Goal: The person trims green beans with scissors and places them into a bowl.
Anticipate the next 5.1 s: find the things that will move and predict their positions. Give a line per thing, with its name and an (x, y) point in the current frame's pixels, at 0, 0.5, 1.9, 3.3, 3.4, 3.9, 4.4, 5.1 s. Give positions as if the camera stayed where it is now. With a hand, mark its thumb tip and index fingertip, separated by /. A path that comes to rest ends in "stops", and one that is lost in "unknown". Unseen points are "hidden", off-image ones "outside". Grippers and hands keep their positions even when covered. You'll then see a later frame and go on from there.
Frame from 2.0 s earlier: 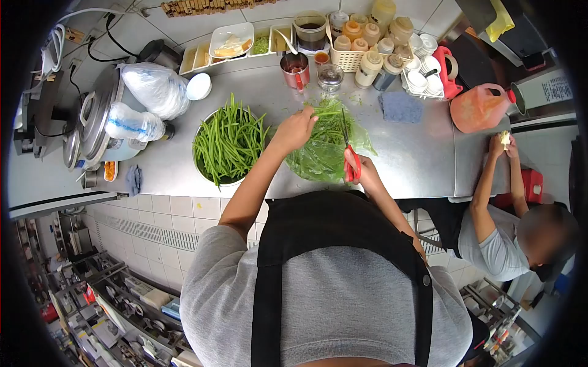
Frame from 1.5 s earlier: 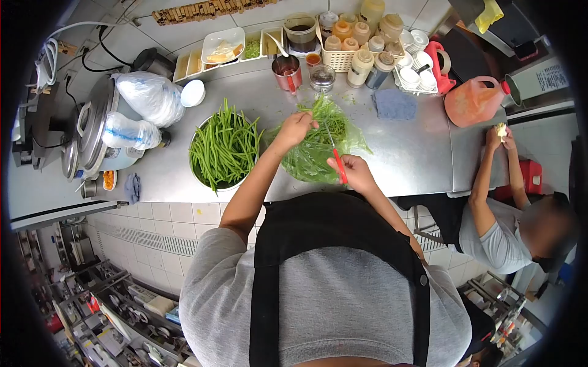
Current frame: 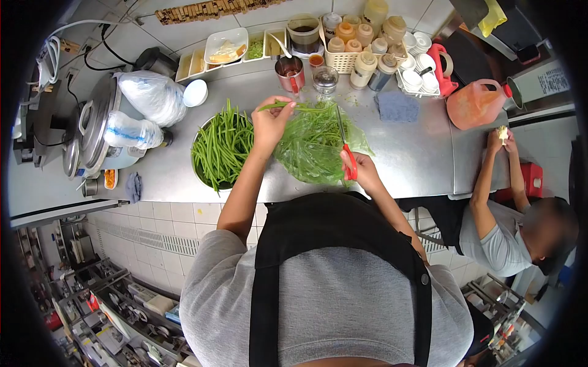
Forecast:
red-handled scissors: (346, 148) (334, 148) (337, 150) (351, 170) (351, 171) (353, 174) (364, 164) (357, 151)
small bunch of green beans: (286, 106) (294, 112) (244, 138) hidden hidden hidden hidden hidden
left hand: (294, 105)/(292, 103) (301, 110)/(298, 106) (249, 138)/(248, 134) (311, 156)/(300, 128) (313, 156)/(300, 121) (324, 169)/(332, 136) (331, 146)/(329, 116) (320, 123)/(312, 122)
right hand: (341, 152)/(345, 169) (329, 153)/(336, 170) (334, 153)/(341, 171) (345, 178)/(360, 189) (345, 178)/(361, 189) (346, 179)/(364, 192) (357, 173)/(372, 184) (349, 162)/(363, 175)

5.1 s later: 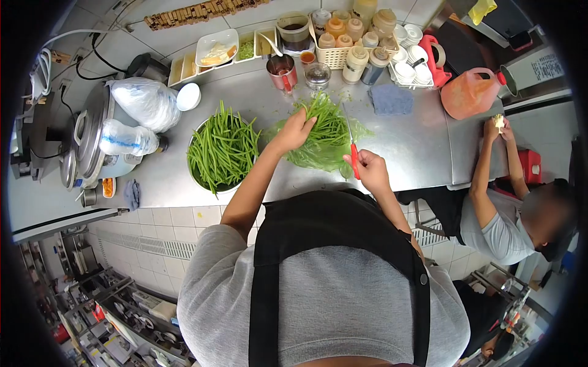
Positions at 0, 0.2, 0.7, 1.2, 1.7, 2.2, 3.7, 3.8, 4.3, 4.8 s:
red-handled scissors: (353, 146) (348, 140) (341, 141) (342, 139) (342, 138) (351, 133) (343, 151) (345, 149) stops
handful of green beans: (308, 113) (306, 107) (314, 110) (307, 115) (306, 114) (316, 136) (307, 126) (308, 125) stops
left hand: (314, 120)/(306, 119) (314, 114)/(311, 107) (324, 118)/(322, 118) (318, 115)/(320, 116) (317, 111)/(322, 115) (324, 127)/(331, 136) (317, 132)/(315, 139) stops
right hand: (345, 157)/(360, 170) (340, 151)/(355, 163) (333, 153)/(351, 163) (333, 148)/(348, 162) (334, 148)/(348, 162) (343, 140)/(351, 155) (341, 150)/(346, 170) (344, 149)/(349, 168) (347, 148)/(353, 165) (342, 154)/(350, 167)

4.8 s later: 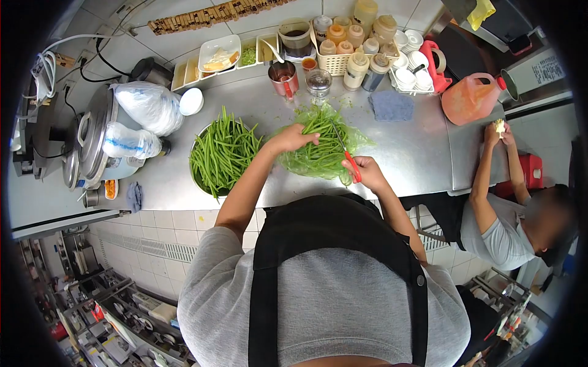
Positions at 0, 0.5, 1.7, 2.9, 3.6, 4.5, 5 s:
red-handled scissors: (347, 154) (340, 154) (332, 159) (341, 155) (344, 157) (351, 151) (355, 147)
handful of green beans: (311, 128) (307, 131) (310, 134) (309, 125) (310, 127) (314, 128) (319, 118)
left hand: (318, 136)/(314, 143) (315, 134)/(302, 134) (314, 136)/(304, 134) (314, 132)/(309, 114) (308, 137)/(313, 102) (322, 136)/(313, 130) (327, 126)/(320, 117)
right hand: (342, 160)/(350, 173) (332, 167)/(352, 175) (324, 163)/(337, 180) (337, 158)/(343, 177) (348, 157)/(349, 178) (347, 158)/(351, 171) (356, 145)/(348, 163)

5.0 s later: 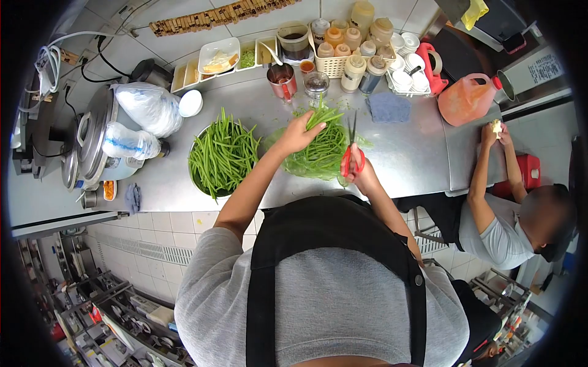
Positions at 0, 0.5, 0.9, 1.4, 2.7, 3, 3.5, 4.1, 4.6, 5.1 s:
red-handled scissors: (352, 147) (339, 143) (341, 149) (331, 150) (330, 152) (328, 153) (329, 150) (328, 155) stops
handful of green beans: (317, 119) (304, 118) (283, 114) (289, 119) stops
left hand: (324, 126)/(318, 118) (313, 126)/(309, 118) (297, 114)/(293, 111) (305, 118)/(302, 114) (306, 124)/(302, 119) (306, 126)/(301, 121) (304, 120)/(303, 117) (298, 118)/(298, 117) stops
right hand: (353, 145)/(345, 163) (336, 144)/(334, 161) (338, 152)/(337, 168) (325, 157)/(329, 167) (324, 162)/(339, 173) (322, 163)/(337, 173) (323, 159)/(338, 171) (322, 163)/(338, 174) (321, 165)/(339, 176) (319, 164)/(332, 176)

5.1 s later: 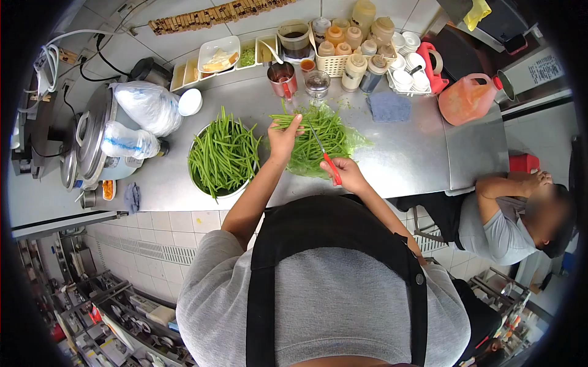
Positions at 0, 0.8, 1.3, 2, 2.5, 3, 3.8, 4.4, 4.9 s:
handful of green beans: (290, 122) (291, 122) (292, 121) (288, 120) (290, 124) (294, 127) (288, 124) (226, 139) hidden
left hand: (299, 117)/(296, 117) (300, 119)/(296, 117) (300, 118)/(297, 116) (293, 116)/(292, 114) (295, 119)/(294, 117) (301, 125)/(300, 123) (296, 121)/(295, 119) (235, 148)/(226, 148) (223, 142)/(203, 131)
right hand: (320, 164)/(333, 176) (333, 151)/(335, 173) (335, 148)/(338, 170) (336, 149)/(338, 171) (339, 145)/(339, 167) (334, 149)/(337, 170) (340, 150)/(342, 173) (336, 155)/(342, 173) (336, 156)/(342, 174)

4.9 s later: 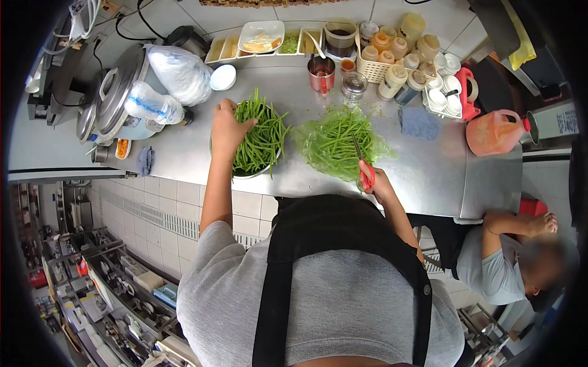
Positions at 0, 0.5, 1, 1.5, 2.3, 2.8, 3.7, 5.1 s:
red-handled scissors: (362, 162) (370, 165) (367, 157) (366, 154) (377, 164) (362, 167) (369, 160) (370, 158)
bunch of green beans: hidden (335, 121) (332, 103) (314, 83) (345, 135) (338, 130) (335, 135) (330, 131)
left hand: (253, 124)/(235, 109) (350, 140)/(338, 126) (339, 104)/(345, 104) (317, 78)/(326, 78) (350, 137)/(357, 148) (345, 134)/(347, 144) (339, 137)/(333, 154) (336, 140)/(332, 148)
right hand: (362, 161)/(364, 180) (366, 165)/(368, 182) (361, 160)/(363, 177) (362, 158)/(362, 174) (373, 169)/(371, 182) (357, 177)/(362, 186) (366, 168)/(369, 179) (369, 161)/(370, 178)

